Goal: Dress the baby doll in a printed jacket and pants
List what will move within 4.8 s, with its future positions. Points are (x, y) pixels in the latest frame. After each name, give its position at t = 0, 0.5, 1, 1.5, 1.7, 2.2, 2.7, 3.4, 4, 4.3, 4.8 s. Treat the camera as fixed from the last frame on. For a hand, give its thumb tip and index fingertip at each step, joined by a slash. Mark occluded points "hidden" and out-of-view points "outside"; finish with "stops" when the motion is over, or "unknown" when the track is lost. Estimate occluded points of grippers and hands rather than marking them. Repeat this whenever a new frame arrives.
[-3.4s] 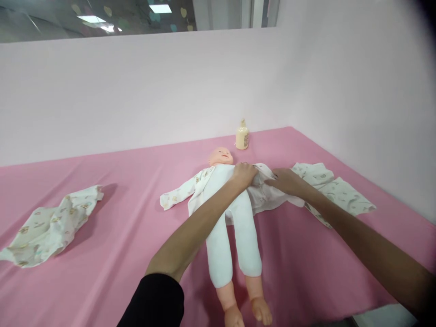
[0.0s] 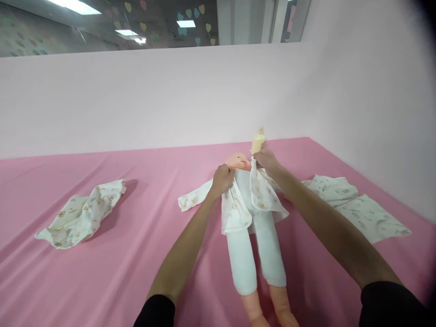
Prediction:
left hand: (230, 171)/(229, 176) (238, 167)/(237, 172) (238, 169)/(237, 174) (237, 170)/(236, 174) (237, 169)/(236, 174) (237, 169)/(236, 174) (238, 169)/(236, 174) (237, 169)/(236, 174) (237, 167)/(235, 173) stops
right hand: (254, 159)/(259, 160) (242, 169)/(242, 169) (245, 169)/(245, 168) (303, 183)/(307, 189) (301, 181)/(304, 186) (295, 176)/(298, 181) (301, 178)/(307, 182) (293, 169)/(292, 172) (282, 164)/(289, 171) (247, 167)/(248, 170) (238, 162)/(238, 167)

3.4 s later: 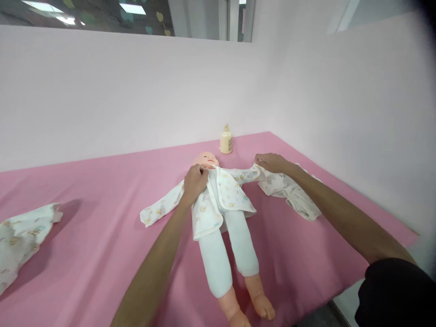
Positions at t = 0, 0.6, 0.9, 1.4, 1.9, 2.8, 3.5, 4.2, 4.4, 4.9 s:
right hand: (258, 162)/(257, 166) (247, 160)/(254, 166) (215, 166)/(217, 170) (205, 162)/(206, 168) (246, 188)/(243, 192) (227, 170)/(236, 176) (213, 171)/(220, 171) (210, 167)/(217, 170) (208, 168)/(214, 171) (207, 170)/(211, 171)

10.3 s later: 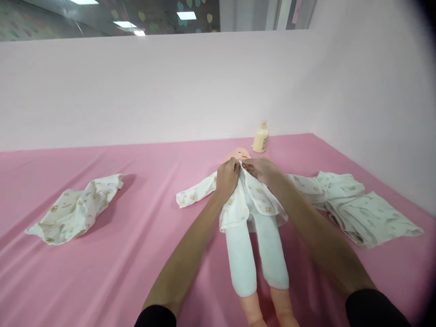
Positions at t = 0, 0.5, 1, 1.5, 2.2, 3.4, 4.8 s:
right hand: (242, 162)/(243, 162) (239, 163)/(242, 164) (239, 163)/(241, 165) (239, 163)/(242, 165) (247, 166)/(249, 169) (243, 172)/(241, 168) (244, 171)/(244, 171)

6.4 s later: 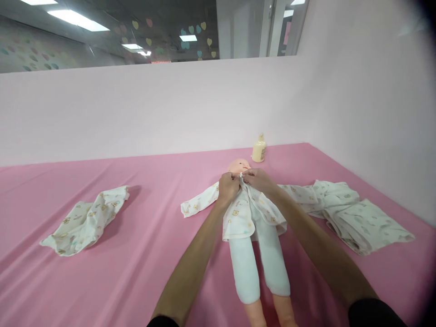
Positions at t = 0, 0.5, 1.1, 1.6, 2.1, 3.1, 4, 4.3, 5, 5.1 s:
left hand: (240, 179)/(242, 182) (242, 174)/(239, 173) (240, 177)/(240, 177) (240, 177)/(240, 178) (241, 177)/(240, 176) (242, 179)/(242, 177) (242, 180)/(242, 177) (239, 177)/(239, 180) stops
right hand: (244, 179)/(246, 182) (242, 179)/(242, 178) (245, 180)/(240, 180) (243, 176)/(243, 174) (242, 174)/(246, 182) (243, 177)/(244, 179) (243, 180)/(239, 184) (242, 178)/(238, 182) (241, 180)/(236, 179) (241, 179)/(237, 178)

